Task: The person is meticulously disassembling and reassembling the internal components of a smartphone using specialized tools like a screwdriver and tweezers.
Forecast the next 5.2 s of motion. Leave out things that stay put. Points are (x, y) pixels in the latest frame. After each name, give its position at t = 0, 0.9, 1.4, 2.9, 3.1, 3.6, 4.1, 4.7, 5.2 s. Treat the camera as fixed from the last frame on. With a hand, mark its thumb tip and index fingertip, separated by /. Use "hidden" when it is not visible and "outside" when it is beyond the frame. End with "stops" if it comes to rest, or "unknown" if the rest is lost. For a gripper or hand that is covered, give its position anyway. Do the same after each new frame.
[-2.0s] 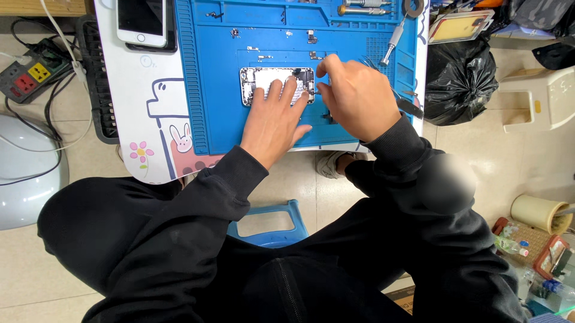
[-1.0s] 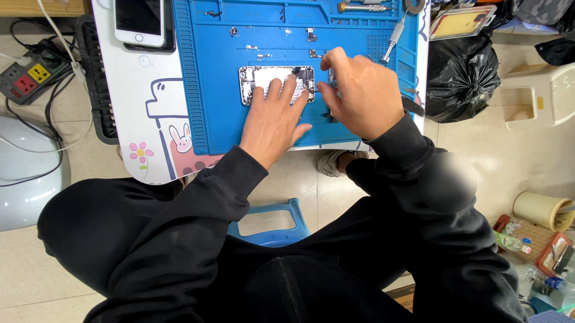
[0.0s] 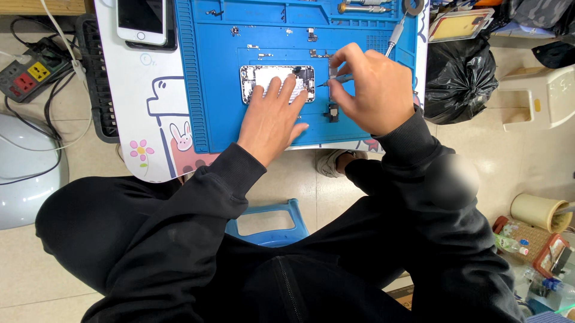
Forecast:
blue precision screwdriver: (342, 79) (330, 88) (329, 88) (323, 91) (326, 90) (326, 87) (450, 16) (428, 32) (419, 41)
right hand: (334, 79)/(337, 67) (328, 84)/(331, 72) (327, 78)/(331, 72) (331, 85)/(327, 73) (326, 83)/(329, 72) (332, 81)/(334, 68) (439, 18)/(443, 6) (414, 43)/(421, 37) (387, 60)/(396, 70)

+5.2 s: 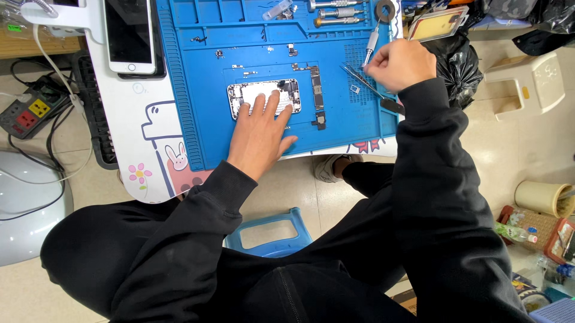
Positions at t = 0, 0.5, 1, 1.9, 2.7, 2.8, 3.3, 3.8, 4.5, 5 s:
curved metal tweezers: (363, 82) (354, 79) (348, 78) (329, 89) stops
right hand: (366, 67)/(375, 75) (354, 79)/(361, 80) (333, 81)/(335, 75) (309, 98)/(308, 97) stops

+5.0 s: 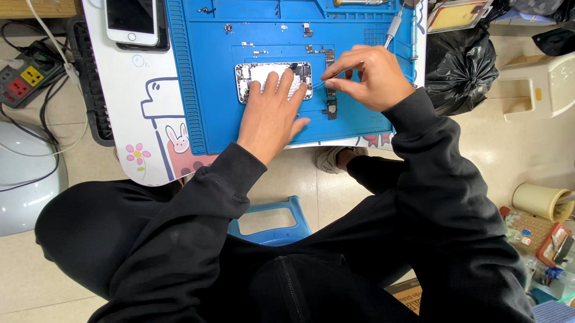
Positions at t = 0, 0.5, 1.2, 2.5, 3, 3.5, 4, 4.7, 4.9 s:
curved metal tweezers: (343, 73) (343, 73) (343, 73) (344, 69) (349, 61) (349, 63) (357, 51) (350, 95) (345, 103)
left hand: (306, 119)/(299, 82) (307, 119)/(300, 82) (306, 120)/(299, 84) (306, 120)/(299, 84) (304, 85)/(305, 83) (302, 82)/(305, 81) (286, 75)/(289, 75) (289, 106)/(284, 103) (285, 101)/(281, 100)
right hand: (324, 82)/(322, 80) (324, 84)/(323, 81) (326, 82)/(323, 80) (327, 78)/(324, 76) (332, 67)/(331, 67) (326, 70)/(325, 70) (336, 55)/(334, 53) (308, 96)/(313, 91) (306, 101)/(311, 100)

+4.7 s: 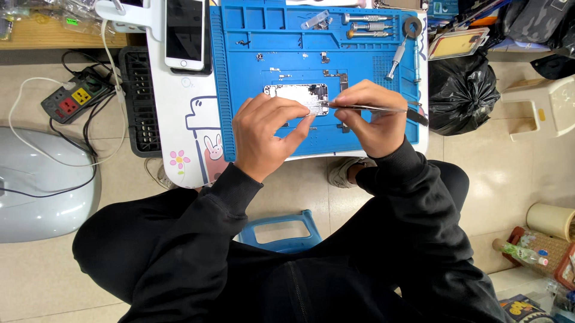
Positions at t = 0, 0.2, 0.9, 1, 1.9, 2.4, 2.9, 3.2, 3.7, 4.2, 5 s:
curved metal tweezers: (364, 108) (360, 114) (353, 115) (352, 117) (355, 138) (355, 136) (353, 137) (353, 137) (316, 143) (306, 142) (308, 143)
left hand: (314, 116)/(310, 114) (310, 113)/(307, 112) (308, 113)/(307, 114) (307, 116)/(306, 115) (314, 125)/(313, 124) (317, 127)/(315, 125) (311, 125)/(313, 126) (314, 126)/(314, 124) (264, 112)/(260, 105) (268, 132)/(259, 130) (278, 134)/(261, 134)
right hand: (329, 109)/(334, 105) (328, 113)/(332, 112) (324, 114)/(324, 116) (322, 116)/(323, 117) (327, 130)/(328, 134) (329, 130)/(330, 133) (329, 130)/(328, 133) (327, 129)/(327, 132) (300, 141)/(297, 139) (294, 141)/(290, 137) (294, 140)/(290, 137)

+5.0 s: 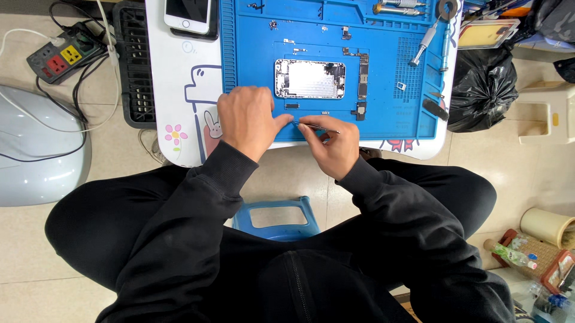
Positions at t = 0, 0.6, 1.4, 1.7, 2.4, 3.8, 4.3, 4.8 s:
curved metal tweezers: (319, 128) (340, 115) (387, 80) (390, 80) (372, 94) (309, 119) stops
left hand: (286, 116)/(268, 114) (288, 114)/(267, 114) (301, 93)/(291, 88) (302, 90)/(297, 83) (301, 96)/(293, 85) (280, 112)/(271, 112) stops
right hand: (304, 124)/(300, 120) (319, 114)/(319, 111) (398, 74)/(381, 67) (386, 81)/(390, 65) (367, 93)/(364, 88) (309, 117)/(305, 117) stops

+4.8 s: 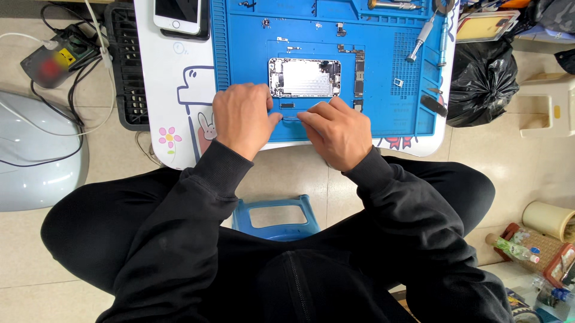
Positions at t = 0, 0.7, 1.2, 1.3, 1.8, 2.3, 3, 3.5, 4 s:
curved metal tweezers: (305, 119) (312, 114) (310, 118) (309, 119) (308, 118) (304, 120) (313, 110) (324, 93) (321, 90)
right hand: (304, 120)/(300, 118) (312, 115)/(309, 113) (312, 115)/(308, 117) (311, 115)/(306, 117) (311, 116)/(306, 117) (305, 119)/(301, 119) (333, 109)/(313, 101) (363, 78)/(354, 77) (343, 96)/(343, 93)

